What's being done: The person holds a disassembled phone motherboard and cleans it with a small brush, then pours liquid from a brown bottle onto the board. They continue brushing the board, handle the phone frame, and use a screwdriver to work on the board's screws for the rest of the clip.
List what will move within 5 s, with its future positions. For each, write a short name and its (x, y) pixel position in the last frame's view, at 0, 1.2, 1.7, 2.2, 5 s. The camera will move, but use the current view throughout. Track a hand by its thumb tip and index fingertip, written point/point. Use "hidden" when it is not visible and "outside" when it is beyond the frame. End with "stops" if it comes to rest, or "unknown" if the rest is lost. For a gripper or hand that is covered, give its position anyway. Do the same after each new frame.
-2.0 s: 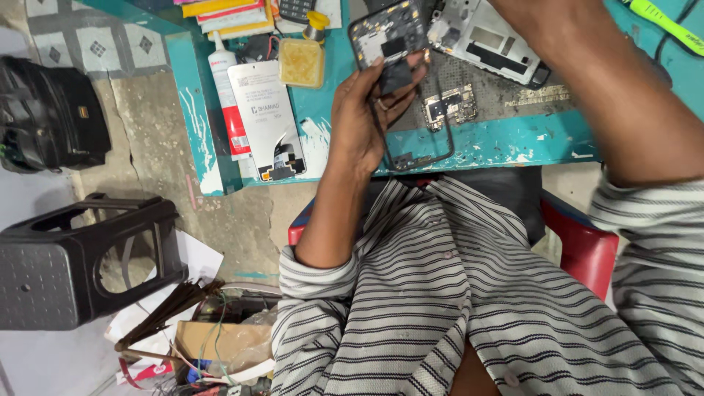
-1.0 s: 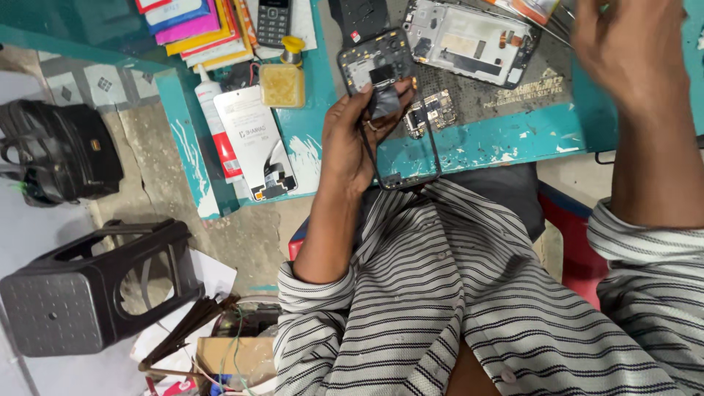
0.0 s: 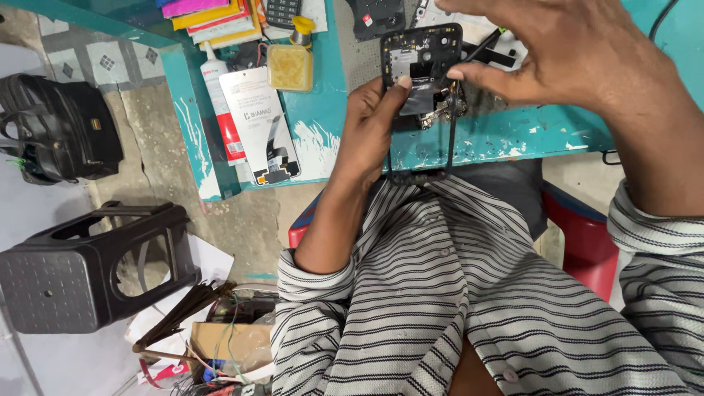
black phone mid-frame: (421, 102) (426, 114) (423, 115) (423, 118) (351, 98)
green and black brush: (492, 38) (484, 39) (501, 25) hidden hidden
left hand: (408, 80)/(426, 85) (414, 85)/(430, 90) (412, 87)/(432, 91) (412, 89)/(430, 92) (502, 153)/(510, 129)
right hand: (462, 81)/(456, 11) (460, 90)/(470, 15) (474, 85)/(503, 13) unknown

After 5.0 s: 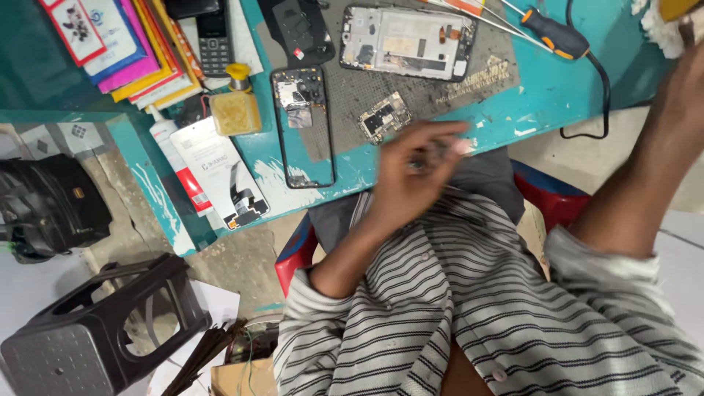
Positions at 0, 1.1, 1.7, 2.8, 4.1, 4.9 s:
phone motherboard: (384, 118) (384, 118) (384, 118) (401, 69) (397, 73) (415, 70)
yellow and black soldering iron: hidden (550, 98) (497, 106) (489, 104) (457, 120) (531, 71)
left hand: (465, 148)/(466, 124) (527, 135)/(527, 120) (430, 159)/(396, 128) (390, 96)/(385, 87) (389, 97)/(384, 92) (430, 80)/(419, 49)
right hand: (666, 19)/(685, 12) (583, 133)/(574, 100) (504, 104)/(516, 107) (486, 119)/(490, 95) (452, 123)/(451, 107) (535, 78)/(541, 45)

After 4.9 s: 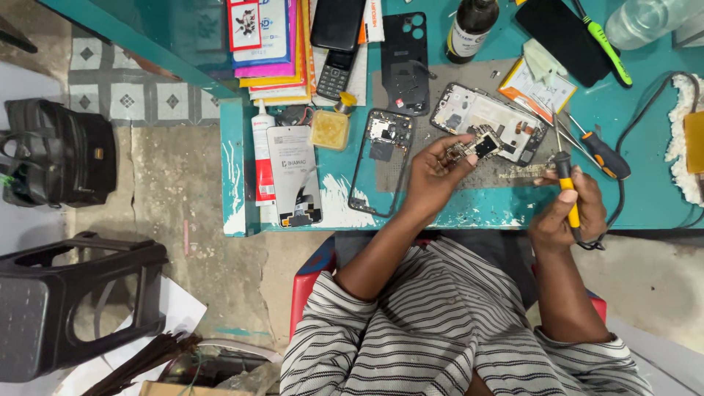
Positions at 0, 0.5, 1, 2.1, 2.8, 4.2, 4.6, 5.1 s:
phone motherboard: (474, 147) (489, 144) (475, 152) (458, 168) (457, 187) (466, 176) (465, 173) (464, 168)
yellow and black soldering iron: (565, 180) (583, 177) (539, 206) (504, 217) (506, 236) (510, 224) stops
left hand: (475, 161)/(472, 134) (490, 159)/(481, 127) (468, 168)/(465, 146) (446, 185)/(444, 162) (443, 209)/(444, 183) (449, 198)/(452, 173) (449, 191)/(452, 167) (449, 183)/(449, 163)
right hand: (569, 187)/(577, 163) (589, 177)/(605, 147) (534, 207)/(543, 195) (501, 218)/(504, 206) (505, 232)/(507, 227) (507, 220)/(513, 217) (508, 217)/(512, 210) (505, 223)/(508, 213)

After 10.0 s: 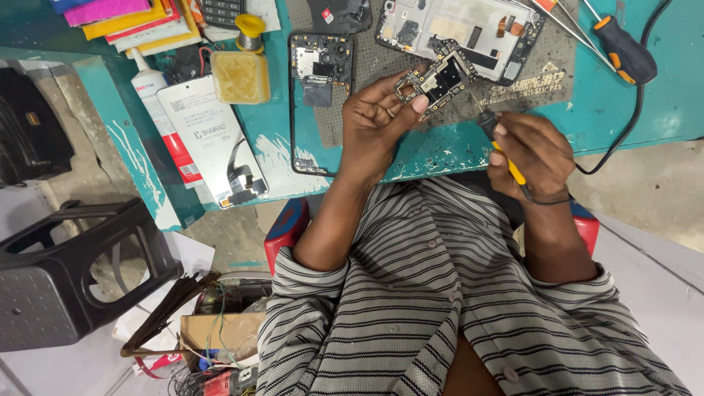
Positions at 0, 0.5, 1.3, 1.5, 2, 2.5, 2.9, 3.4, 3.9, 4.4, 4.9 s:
right hand: (496, 143)/(498, 131) (494, 141)/(498, 125) (487, 143)/(487, 138) (488, 144)/(490, 136) (488, 137)/(505, 131) (491, 134)/(502, 128) (490, 133)/(502, 128) (483, 139)/(491, 129) (485, 141)/(492, 135) (492, 135)/(503, 134) (492, 138)/(504, 129)

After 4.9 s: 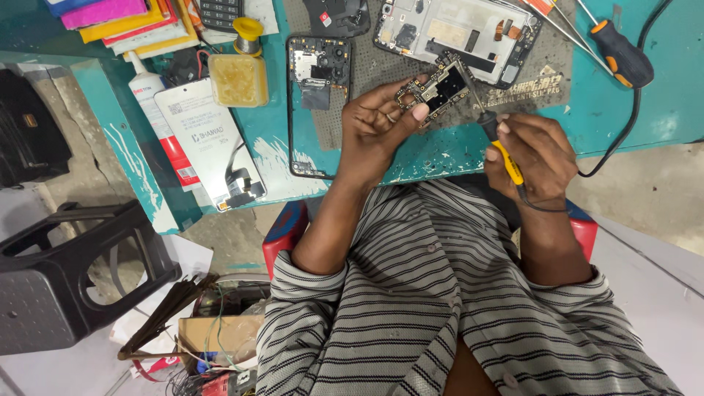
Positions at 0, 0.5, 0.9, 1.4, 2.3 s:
phone motherboard: (436, 88) (444, 109) (440, 108) (417, 85) (437, 76)
yellow and black soldering iron: (497, 142) (553, 77) (573, 66) (539, 127) (472, 140)
left hand: (425, 112)/(420, 77) (432, 124)/(434, 95) (425, 116)/(427, 93) (422, 101)/(403, 46) (428, 104)/(421, 75)
right hand: (490, 141)/(502, 132) (460, 117)/(522, 80) (469, 117)/(547, 70) (533, 154)/(543, 97) (465, 145)/(468, 122)

